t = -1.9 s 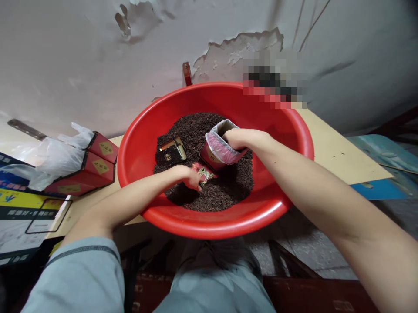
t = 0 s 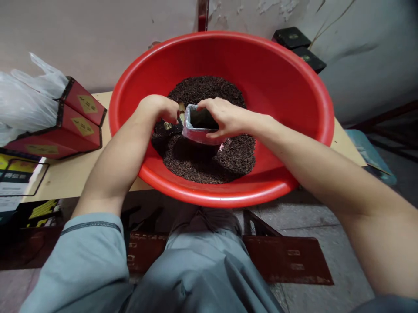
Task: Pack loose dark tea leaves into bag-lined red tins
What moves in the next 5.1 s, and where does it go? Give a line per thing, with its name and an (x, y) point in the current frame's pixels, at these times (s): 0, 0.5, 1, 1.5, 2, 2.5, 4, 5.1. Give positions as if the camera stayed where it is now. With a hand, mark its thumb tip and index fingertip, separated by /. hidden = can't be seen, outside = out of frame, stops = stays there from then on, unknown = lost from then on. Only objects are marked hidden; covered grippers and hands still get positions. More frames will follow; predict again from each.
right hand: (203, 138)/(196, 113) (206, 184)/(207, 164) (208, 186)/(209, 174) (206, 184)/(213, 182) (191, 157)/(195, 157) (193, 118)/(196, 117) (193, 174)/(175, 161) (201, 84)/(207, 105)

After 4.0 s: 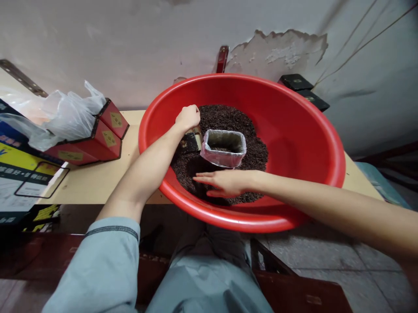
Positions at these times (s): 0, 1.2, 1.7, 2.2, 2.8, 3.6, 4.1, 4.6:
left hand: (198, 115)/(202, 116) (196, 141)/(200, 141) (200, 176)/(199, 167) (207, 193)/(210, 180) (231, 176)/(243, 175) (228, 144)/(235, 133) (231, 133)/(232, 131) (218, 117)/(216, 121)
right hand: (207, 192)/(190, 177) (226, 115)/(228, 131) (223, 120)/(219, 125) (218, 133)/(212, 133) (228, 117)/(223, 116) (236, 115)/(233, 117) (233, 161)/(239, 148) (241, 161)/(240, 157)

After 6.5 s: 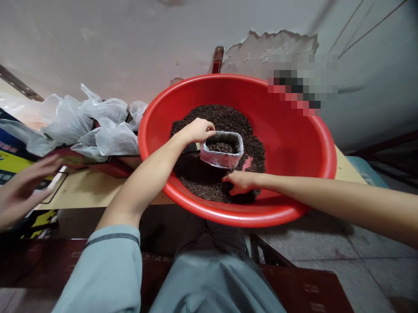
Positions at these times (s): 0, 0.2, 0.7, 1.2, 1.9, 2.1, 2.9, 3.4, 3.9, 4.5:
left hand: (212, 133)/(214, 134) (209, 136)/(214, 137) (204, 138)/(212, 141) (204, 139)/(210, 141) (204, 140)/(211, 141) (203, 140)/(211, 141) (209, 137)/(211, 138) (205, 129)/(208, 131) (201, 128)/(205, 130) (191, 135)/(197, 120)
right hand: (232, 193)/(221, 183) (230, 186)/(220, 180) (219, 142)/(213, 134) (221, 199)/(212, 179) (217, 200)/(214, 187) (219, 202)/(214, 186) (217, 194)/(211, 190) (208, 137)/(206, 132) (208, 129)/(209, 131) (200, 191)/(188, 182)

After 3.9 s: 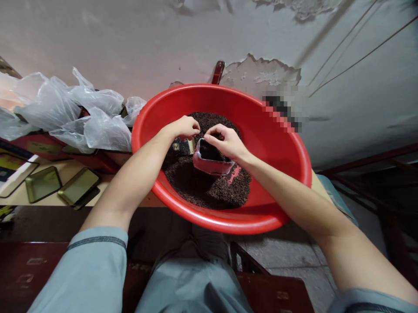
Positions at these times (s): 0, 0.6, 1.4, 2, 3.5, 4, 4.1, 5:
black tin lid with gold emblem: (179, 148) (179, 148) (178, 151) (176, 159) (183, 169) stops
tin lid with shiny gold inside: (190, 145) (190, 145) (187, 151) (185, 153) (171, 153) stops
left hand: (197, 133)/(200, 135) (185, 138)/(193, 124) (183, 151)/(180, 140) (175, 144)/(172, 134) (191, 133)/(191, 131) (190, 134)/(191, 132) (190, 135)/(191, 132) (187, 137)/(188, 134)
right hand: (205, 135)/(205, 137) (189, 195)/(178, 185) (186, 200)/(182, 187) (180, 194)/(183, 191) (207, 173)/(202, 153) (229, 127)/(230, 120) (222, 139)/(231, 126) (222, 132)/(222, 122)

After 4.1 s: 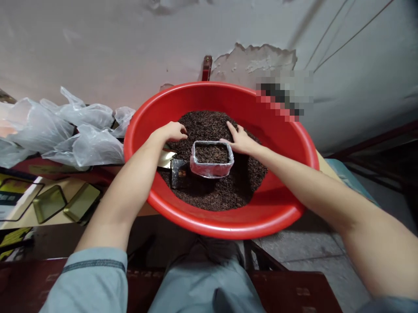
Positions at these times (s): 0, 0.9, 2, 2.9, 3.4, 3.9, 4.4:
left hand: (185, 137)/(186, 134) (182, 140)/(183, 137) (181, 146)/(181, 142) (183, 147)/(184, 142) (187, 142)/(188, 136) stops
right hand: (219, 137)/(227, 121) (216, 130)/(214, 121) (223, 137)/(230, 135) (197, 162)/(193, 143) (198, 167)/(191, 146) (197, 169)/(189, 146) (196, 169)/(189, 150)

